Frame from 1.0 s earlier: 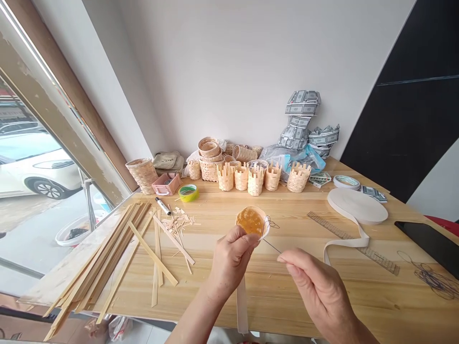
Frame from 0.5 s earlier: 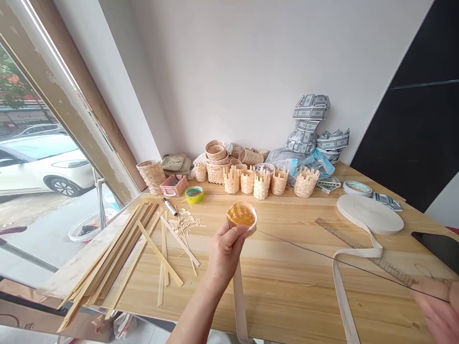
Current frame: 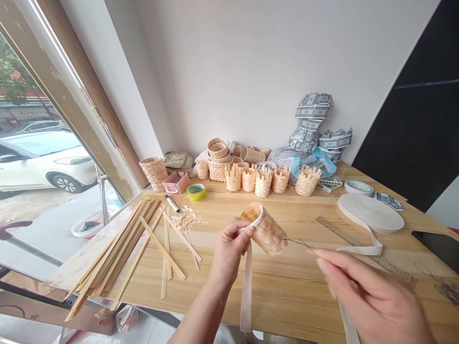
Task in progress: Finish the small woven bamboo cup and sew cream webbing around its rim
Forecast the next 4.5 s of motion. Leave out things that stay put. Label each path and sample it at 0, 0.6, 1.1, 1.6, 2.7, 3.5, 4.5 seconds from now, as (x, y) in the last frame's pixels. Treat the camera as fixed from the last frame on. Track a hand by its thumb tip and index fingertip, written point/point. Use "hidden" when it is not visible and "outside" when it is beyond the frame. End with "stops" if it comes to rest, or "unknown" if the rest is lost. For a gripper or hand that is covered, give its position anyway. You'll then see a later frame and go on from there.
small woven bamboo cup: (264, 229) (275, 233) (275, 231) (261, 223) (270, 237) (287, 264) (293, 271)
sewing needle with dark thread: (307, 247) (273, 238) (274, 238) (285, 248) hidden (295, 230) (451, 192)
cream webbing strip: (247, 285) (255, 290) (257, 290) (250, 312) (252, 324) (264, 309) (268, 305)
left hand: (254, 228)/(255, 229) (267, 237)/(268, 238) (269, 238)/(271, 238) (268, 247)/(275, 243) (278, 261)/(289, 261) (293, 267)/(292, 270) (292, 267)/(291, 269)
right hand: (323, 270)/(317, 261) (295, 257)/(275, 241) (299, 260)/(277, 242) (294, 259)/(292, 270) (294, 250)/(293, 262) (300, 239)/(295, 246) (436, 201)/(445, 195)

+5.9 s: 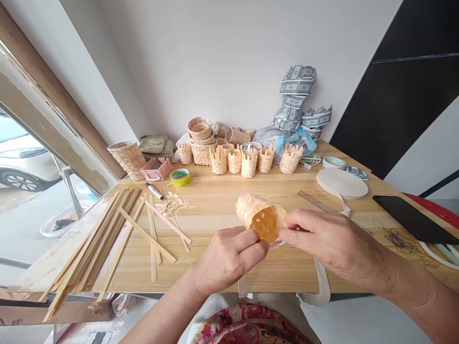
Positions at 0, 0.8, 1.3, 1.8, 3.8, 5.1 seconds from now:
small woven bamboo cup: (260, 218) (275, 243) (272, 236) (265, 221) (248, 204) (247, 200)
sewing needle with dark thread: hidden hidden hidden hidden (285, 220) (267, 220)
cream webbing strip: (243, 287) (247, 280) (251, 279) (249, 272) (237, 265) (241, 282)
left hand: (259, 248)/(265, 251) (270, 254)/(279, 260) (274, 249)/(280, 255) (265, 233)/(272, 236) (241, 206)/(239, 208) (252, 221)/(260, 219)
right hand: (295, 235)/(299, 251) (283, 242)/(288, 256) (278, 236)/(292, 254) (270, 228)/(273, 234) (292, 236)/(285, 230) (279, 228)/(273, 236)

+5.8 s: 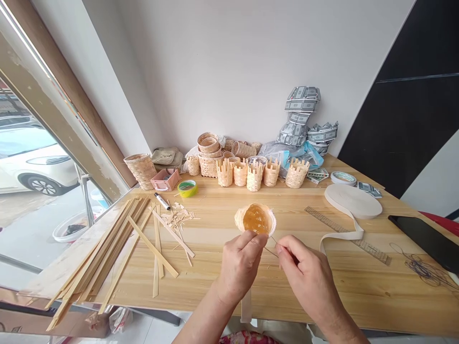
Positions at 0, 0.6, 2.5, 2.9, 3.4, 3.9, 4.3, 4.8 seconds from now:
small woven bamboo cup: (255, 220) (261, 229) (281, 255) (277, 252) (267, 243) (269, 249) (274, 250) (281, 249)
sewing needle with dark thread: (275, 241) hidden (352, 170) (351, 171) hidden hidden hidden hidden
cream webbing strip: (246, 306) (247, 312) (263, 296) (260, 292) (258, 287) (254, 299) (239, 294) (237, 284)
left hand: (261, 243)/(268, 241) (267, 252)/(275, 252) (280, 251)/(278, 255) (274, 247)/(273, 252) (269, 239)/(258, 235) (258, 255)/(260, 236) (258, 259)/(256, 262) (246, 246)/(245, 245)
right hand: (280, 247)/(285, 264) (282, 239)/(285, 253) (344, 175)/(350, 180) (343, 174)/(352, 179) (271, 244)/(268, 252) (275, 243)/(284, 254) (280, 244)/(288, 255) (290, 248)/(299, 261)

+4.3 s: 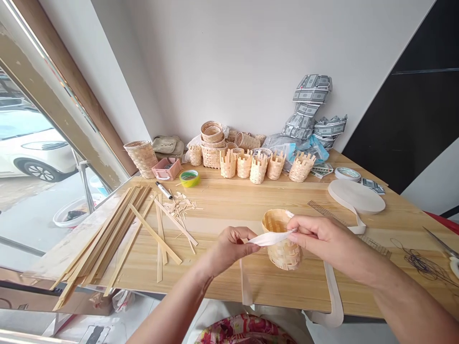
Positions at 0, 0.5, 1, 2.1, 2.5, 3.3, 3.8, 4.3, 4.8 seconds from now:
cream webbing strip: (245, 282) (244, 272) (251, 271) (247, 273) (250, 276) (251, 274) (251, 275) (258, 283) (256, 286)
left hand: (265, 249)/(263, 252) (254, 236)/(253, 235) (270, 228)/(264, 225) (248, 229)/(265, 232) (272, 232)/(268, 227) (282, 236)/(272, 235) (271, 237)/(277, 241) (262, 239)/(271, 246) (257, 255)/(267, 264)
right hand: (289, 236)/(295, 246) (299, 240)/(307, 253) (297, 239)/(300, 250) (296, 248)/(299, 257) (298, 251)/(299, 258) (292, 251)/(294, 259) (293, 251)/(293, 259) (283, 249)/(284, 256) (278, 262)/(278, 266)

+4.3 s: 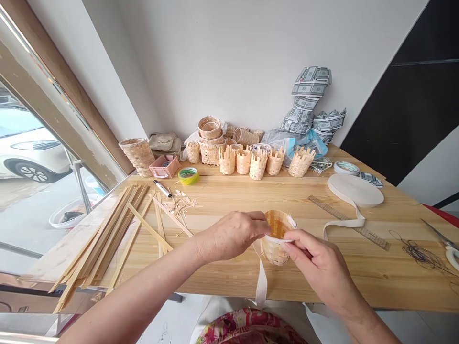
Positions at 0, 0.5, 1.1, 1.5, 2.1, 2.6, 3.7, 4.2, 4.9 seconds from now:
small woven bamboo cup: (278, 238) (276, 239) (279, 240) (280, 241) (278, 244) (278, 223) (284, 234) (290, 258) (288, 251)
sewing needle with dark thread: hidden hidden hidden hidden (330, 225) (337, 246) hidden hidden hidden
cream webbing strip: (262, 279) (259, 282) (261, 283) (261, 285) (260, 282) (260, 286) (260, 288) (264, 285) (267, 284)
left hand: (265, 235)/(274, 242) (260, 251)/(270, 259) (279, 258)/(271, 266) (280, 258)/(281, 260) (277, 236)/(266, 240) (272, 246)/(284, 251) (284, 258)/(290, 265) (291, 267)/(294, 268) (294, 265)/(298, 269)
right hand: (286, 244)/(287, 251) (281, 257)/(280, 261) (284, 260)/(284, 266) (283, 260)/(285, 266) (343, 239)/(333, 236) (381, 243)/(343, 240) (315, 238)/(315, 256) (306, 246)/(307, 260) (293, 253)/(305, 272)

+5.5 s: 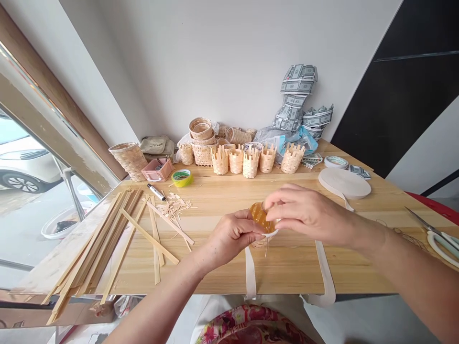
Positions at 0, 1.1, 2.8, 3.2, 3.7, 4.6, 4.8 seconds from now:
small woven bamboo cup: (263, 223) (250, 211) (246, 211) (253, 212) (252, 211) (244, 207) (253, 213)
sewing needle with dark thread: (266, 250) (265, 227) (279, 225) (254, 213) (256, 216) (265, 224) (268, 230)
cream webbing strip: (250, 274) (246, 277) (234, 269) (237, 271) (235, 274) (235, 287) (238, 291)
left hand: (268, 237)/(274, 239) (258, 230)/(267, 223) (238, 210)/(238, 217) (248, 216)/(248, 218) (251, 218)/(253, 219) (255, 226)/(261, 222) (260, 231)/(266, 228)
right hand: (273, 226)/(272, 235) (279, 238)/(269, 235) (288, 240)/(276, 232) (272, 226)/(254, 217) (278, 229)/(258, 219) (273, 229)/(275, 244) (273, 229)/(276, 245)

